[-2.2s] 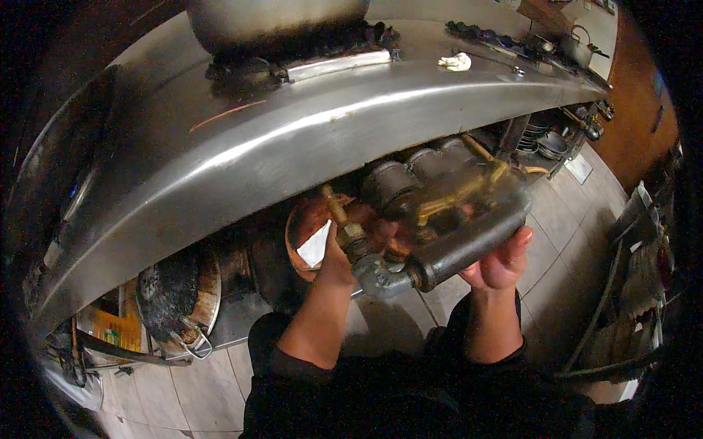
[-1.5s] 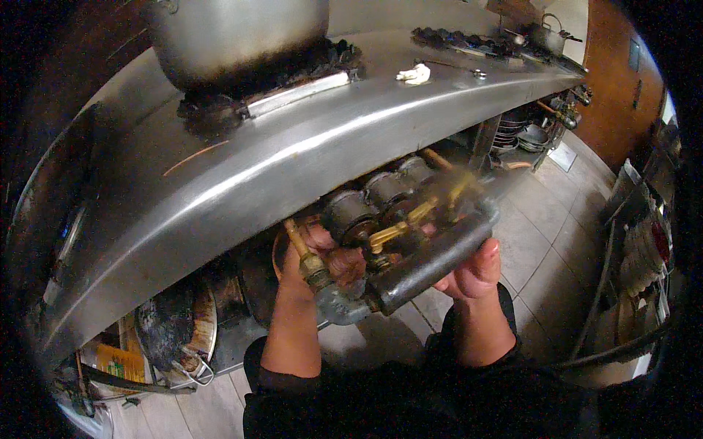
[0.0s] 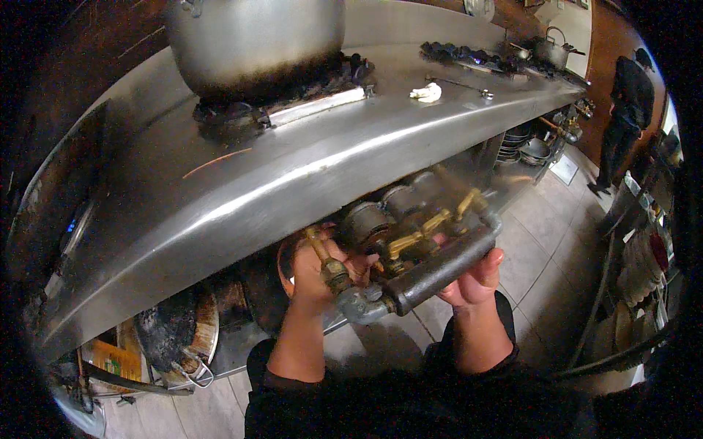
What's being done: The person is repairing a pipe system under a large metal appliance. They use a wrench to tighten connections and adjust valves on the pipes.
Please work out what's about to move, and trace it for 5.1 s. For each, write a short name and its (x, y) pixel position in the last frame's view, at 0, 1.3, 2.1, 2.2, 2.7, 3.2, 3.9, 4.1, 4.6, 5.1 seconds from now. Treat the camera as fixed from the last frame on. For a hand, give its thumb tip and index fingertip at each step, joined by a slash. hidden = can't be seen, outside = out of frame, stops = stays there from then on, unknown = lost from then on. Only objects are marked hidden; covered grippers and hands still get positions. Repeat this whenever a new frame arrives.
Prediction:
silver combination wrench: (448, 82) (448, 82) (455, 34) (456, 29) (497, 231) (439, 236) (428, 259) (421, 237) (393, 194) (427, 270)
left hand: (362, 249)/(349, 251) (314, 256)/(356, 231) (351, 263)/(347, 242) (341, 275)/(338, 257) (482, 359)/(490, 233) (448, 267)/(478, 131) (441, 252)/(475, 146) stops
right hand: (501, 254)/(453, 215) (525, 254)/(460, 212) (441, 76)/(434, 70) (453, 50)/(439, 42) (495, 211)/(474, 198) (458, 220)/(438, 227) (441, 234)/(433, 225) (436, 225)/(426, 228) (402, 188)/(391, 205) (439, 225)/(431, 227)

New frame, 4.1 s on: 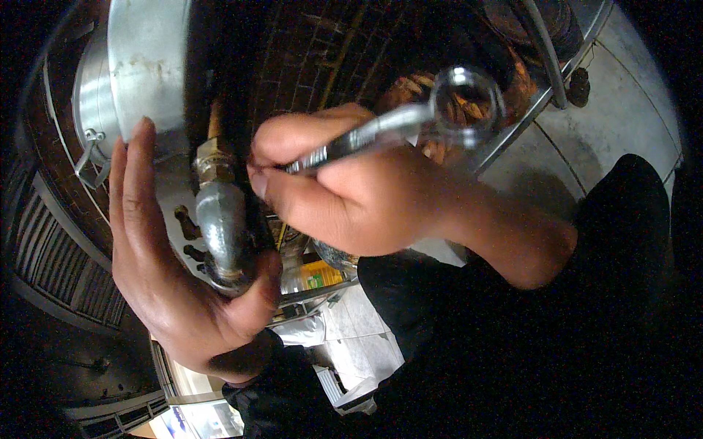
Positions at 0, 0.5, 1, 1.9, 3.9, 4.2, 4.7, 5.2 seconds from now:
silver combination wrench: (357, 139) (314, 87) (380, 192) (391, 195) (316, 138) (315, 133) (310, 141) (361, 88)
left hand: (258, 247)/(135, 117) (263, 246)/(137, 122) (266, 244)/(139, 119) (258, 239)/(145, 114) (265, 248)/(153, 133) (268, 252)/(158, 133) (267, 250)/(156, 134) (272, 248)/(161, 139)
right hand: (270, 182)/(282, 176) (272, 107)/(275, 140) (277, 177)/(282, 175) (272, 180)/(286, 181) (265, 166)/(268, 195) (269, 163)/(275, 195) (270, 158)/(268, 197) (337, 110)/(362, 121)

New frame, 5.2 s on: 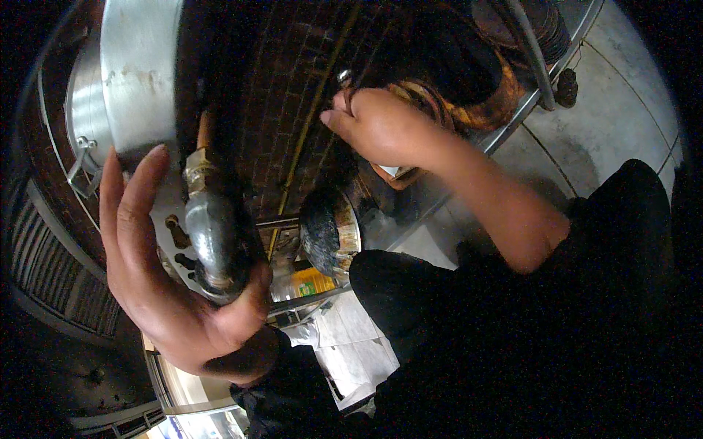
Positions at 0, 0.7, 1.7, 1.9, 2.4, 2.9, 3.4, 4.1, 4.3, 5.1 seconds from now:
silver combination wrench: (347, 97) (358, 304) (376, 207) (330, 290) (327, 77) (348, 262) (269, 102) (387, 169) (384, 261) (364, 81)
right hand: (324, 121)/(349, 131) (301, 280)/(291, 253) (281, 216)/(278, 192) (276, 239)/(267, 214) (281, 99)/(277, 134) (271, 223)/(269, 200) (240, 133)/(255, 165) (289, 185)/(330, 199) (293, 241)/(286, 225) (314, 86)/(303, 120)

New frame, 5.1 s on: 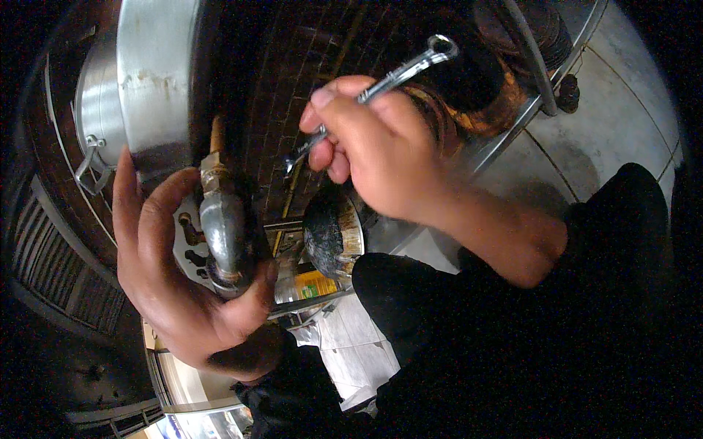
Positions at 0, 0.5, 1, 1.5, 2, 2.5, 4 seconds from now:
silver combination wrench: (362, 98) (368, 238) (297, 131) (361, 206) (320, 104) (389, 180) (352, 278)
right hand: (317, 104)/(308, 133) (292, 211)/(288, 205) (271, 122)/(271, 154) (278, 199)/(281, 196) (281, 117)/(286, 145) (303, 174)/(309, 189) (288, 246)/(291, 226)

